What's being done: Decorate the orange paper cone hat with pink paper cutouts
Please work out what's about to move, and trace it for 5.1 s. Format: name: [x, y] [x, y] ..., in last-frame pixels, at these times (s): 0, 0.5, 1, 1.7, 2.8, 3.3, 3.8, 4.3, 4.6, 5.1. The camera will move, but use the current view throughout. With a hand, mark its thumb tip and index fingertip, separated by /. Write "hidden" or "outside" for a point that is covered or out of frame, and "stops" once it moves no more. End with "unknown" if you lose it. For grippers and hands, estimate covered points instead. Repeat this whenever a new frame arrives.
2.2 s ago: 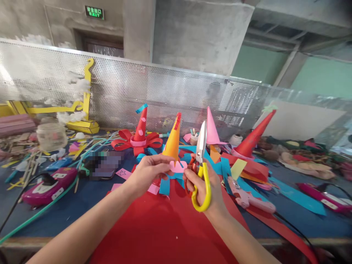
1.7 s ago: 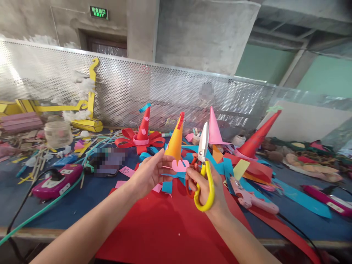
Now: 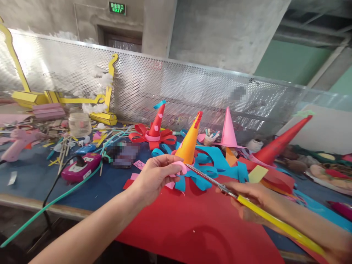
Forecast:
scissors with yellow and red handles: hidden hidden hidden [220, 195] [224, 198] [230, 194] [238, 188] [228, 168] [228, 169] [226, 171]
small pink paper cutout: [180, 168] [180, 169] [179, 167] [181, 163] [183, 165] [183, 165] [188, 167] [200, 169] stops
left hand: [186, 166]/[183, 166] [185, 167]/[182, 166] [184, 165]/[183, 168] [186, 162]/[184, 163] [187, 163]/[187, 164] [189, 164]/[187, 166] [190, 162]/[181, 164] [201, 173]/[188, 171] [197, 165]/[188, 166] [193, 166]/[191, 165]

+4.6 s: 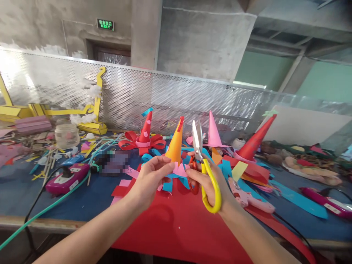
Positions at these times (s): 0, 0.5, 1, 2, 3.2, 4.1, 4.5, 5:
scissors with yellow and red handles: [202, 164] [202, 166] [205, 167] [210, 169] [209, 178] [208, 180] [209, 184] [209, 184]
small pink paper cutout: [179, 169] [180, 168] [177, 170] [178, 173] [176, 171] [181, 175] stops
left hand: [175, 163]/[170, 165] [172, 164]/[172, 164] [178, 172]/[172, 173] [177, 174]/[174, 176] [174, 172]/[170, 170] [178, 179]/[172, 174] [179, 179]/[175, 178] [177, 174]/[175, 175]
right hand: [186, 166]/[189, 157] [184, 166]/[189, 157] [190, 163]/[194, 159] [194, 165]/[197, 161] [192, 171]/[198, 163] [192, 174]/[198, 169] [191, 179]/[198, 173] [191, 178]/[200, 169]

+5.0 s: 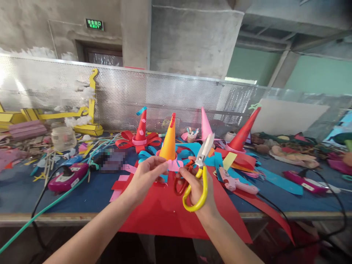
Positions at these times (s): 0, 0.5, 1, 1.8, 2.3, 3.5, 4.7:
scissors with yellow and red handles: [197, 170] [197, 170] [197, 168] [201, 168] [198, 166] [198, 168] [184, 212]
small pink paper cutout: [174, 166] [172, 165] [172, 166] [170, 165] [173, 164] [172, 164] [146, 185]
left hand: [170, 163]/[168, 165] [171, 169]/[169, 169] [162, 163]/[163, 174] [168, 165]/[164, 166] [172, 172]/[170, 164] [171, 169]/[167, 166] [149, 193]/[144, 186]
right hand: [181, 166]/[190, 159] [182, 165]/[190, 158] [181, 164]/[189, 156] [185, 162]/[193, 156] [182, 162]/[191, 157] [182, 165]/[190, 157] [173, 214]/[172, 199]

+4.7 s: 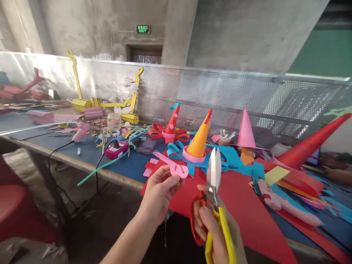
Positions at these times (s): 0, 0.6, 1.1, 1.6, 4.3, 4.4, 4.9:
scissors with yellow and red handles: [213, 206] [223, 195] [235, 187] [231, 171] [213, 163] stops
small pink paper cutout: [179, 170] [190, 181] [201, 175] [195, 154] [189, 147] stops
left hand: [182, 177]/[176, 171] [192, 187]/[183, 178] [194, 183]/[188, 175] [199, 151]/[191, 151] [194, 145]/[190, 143] [194, 145]/[190, 143] [193, 144]/[187, 145]
right hand: [203, 203]/[201, 192] [202, 185]/[210, 175] [213, 178]/[222, 168] [222, 165]/[215, 163] [209, 159]/[203, 161] [209, 160]/[203, 163] [210, 162]/[206, 167]

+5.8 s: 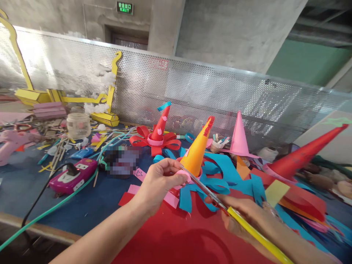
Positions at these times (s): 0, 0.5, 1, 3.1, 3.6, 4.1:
scissors with yellow and red handles: [224, 209] [229, 200] hidden hidden [230, 212] [233, 208]
small pink paper cutout: [184, 177] [183, 178] [183, 176] [187, 183] stops
right hand: [212, 193]/[207, 204] [225, 206]/[210, 199] unknown

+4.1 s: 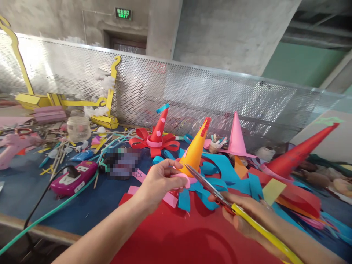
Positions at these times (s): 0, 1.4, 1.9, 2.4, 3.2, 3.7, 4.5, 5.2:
scissors with yellow and red handles: [229, 205] [231, 210] hidden hidden [221, 184] [227, 180] [235, 179] [228, 184]
small pink paper cutout: [183, 181] [184, 182] [185, 184] [184, 182] [195, 179] [200, 180] [202, 183] [198, 183]
left hand: [190, 181]/[182, 170] [188, 181]/[182, 169] [188, 185]/[183, 171] [188, 179]/[184, 171] [197, 177]/[186, 176] [190, 175]/[183, 175] [198, 182]/[193, 178] [200, 189]/[190, 185]
right hand: [219, 190]/[210, 193] [218, 201]/[215, 207] unknown

